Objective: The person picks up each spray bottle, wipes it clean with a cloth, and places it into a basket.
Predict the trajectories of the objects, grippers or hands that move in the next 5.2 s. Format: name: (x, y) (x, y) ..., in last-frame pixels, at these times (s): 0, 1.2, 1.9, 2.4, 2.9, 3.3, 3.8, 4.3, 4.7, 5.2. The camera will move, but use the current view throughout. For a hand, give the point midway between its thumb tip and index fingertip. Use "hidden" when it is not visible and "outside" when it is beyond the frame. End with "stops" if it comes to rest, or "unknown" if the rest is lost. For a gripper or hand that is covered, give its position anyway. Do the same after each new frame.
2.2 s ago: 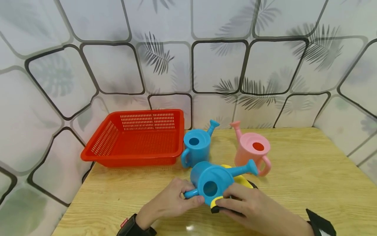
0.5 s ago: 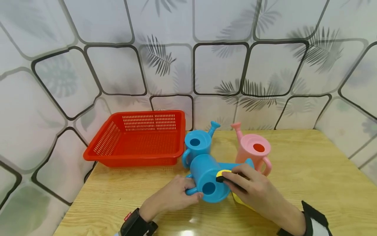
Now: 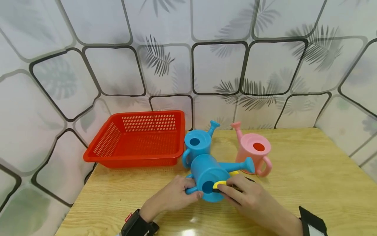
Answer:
blue watering can: (210, 178) (210, 178) (212, 181) (207, 173) (208, 176) (208, 179) (218, 188) (221, 193) (222, 195) (217, 189)
yellow cloth with black trim: (227, 181) (238, 202) (240, 203) (236, 196) (235, 180) (267, 185) (262, 183) (256, 189) (257, 192) (242, 168)
left hand: (196, 196) (197, 197) (199, 199) (194, 192) (194, 196) (194, 200) (200, 209) (202, 211) (204, 211) (200, 210)
right hand: (220, 193) (227, 187) (228, 183) (225, 192) (228, 200) (255, 165) (224, 160) (208, 169) (208, 173) (207, 195)

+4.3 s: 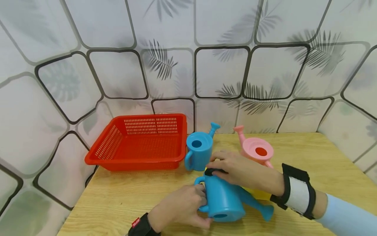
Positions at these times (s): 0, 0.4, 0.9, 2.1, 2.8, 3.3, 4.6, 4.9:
blue watering can: (223, 197) (224, 199) (219, 194) (218, 194) (224, 199) (223, 197) (216, 191) (215, 192)
yellow cloth with black trim: (259, 193) (260, 197) (244, 172) (249, 171) (266, 203) (265, 203) (245, 177) (245, 177)
right hand: (210, 173) (210, 177) (210, 200) (214, 191) (220, 173) (220, 170) (228, 210) (228, 210)

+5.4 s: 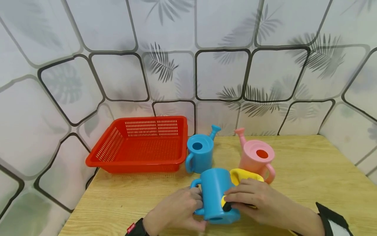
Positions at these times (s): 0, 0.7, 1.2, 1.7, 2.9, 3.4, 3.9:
blue watering can: (218, 196) (223, 199) (225, 200) (218, 195) (214, 193) (216, 195) (222, 199)
yellow cloth with black trim: (247, 177) (282, 222) (267, 208) (277, 220) (244, 178) (276, 220) (264, 206)
right hand: (228, 206) (231, 183) (231, 176) (230, 189) (233, 206) (232, 193) (235, 178)

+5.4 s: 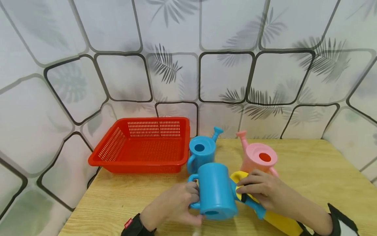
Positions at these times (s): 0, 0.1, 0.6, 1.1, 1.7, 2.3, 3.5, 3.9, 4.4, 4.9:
blue watering can: (216, 191) (216, 191) (212, 190) (212, 192) (219, 200) (216, 198) (151, 137) (131, 131) (121, 139) (123, 145)
yellow cloth with black trim: (276, 218) (276, 219) (270, 214) (269, 215) (257, 203) (251, 189) (260, 196) stops
left hand: (197, 212) (197, 212) (193, 213) (193, 214) (200, 221) (199, 218) (149, 158) (130, 148) (118, 149) (117, 154)
right hand: (241, 194) (243, 196) (253, 203) (248, 202) (244, 204) (248, 211) (268, 218) stops

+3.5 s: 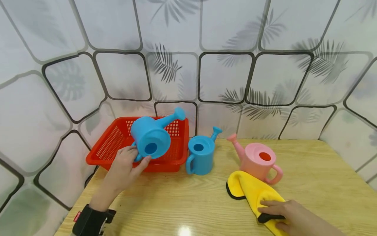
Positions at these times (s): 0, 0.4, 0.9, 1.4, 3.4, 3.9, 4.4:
blue watering can: (150, 136) (130, 130) (120, 138) (122, 144) stops
blue watering can: (201, 155) (201, 155) (201, 155) (201, 155) (202, 164) (216, 193) (205, 182)
yellow cloth with black trim: (258, 196) (258, 196) (258, 196) (258, 196) (315, 202) (271, 212) hidden
left hand: (148, 158) (128, 147) (117, 148) (115, 153) (188, 167) (199, 175) (193, 171)
right hand: (266, 218) (265, 217) (264, 216) (264, 216) (341, 160) (255, 180) unknown

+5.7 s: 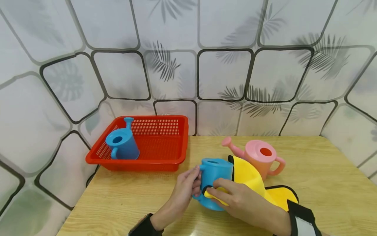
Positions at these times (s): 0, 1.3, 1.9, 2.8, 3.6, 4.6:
blue watering can: (216, 180) (214, 184) (212, 188) (206, 177) (204, 174) (212, 190)
yellow cloth with black trim: (253, 184) (256, 186) (277, 196) (263, 192) (259, 192) (281, 199)
left hand: (199, 173) (196, 175) (195, 176) (187, 169) (183, 167) (191, 178)
right hand: (213, 199) (212, 198) (217, 181) (212, 195) (210, 205) (222, 180)

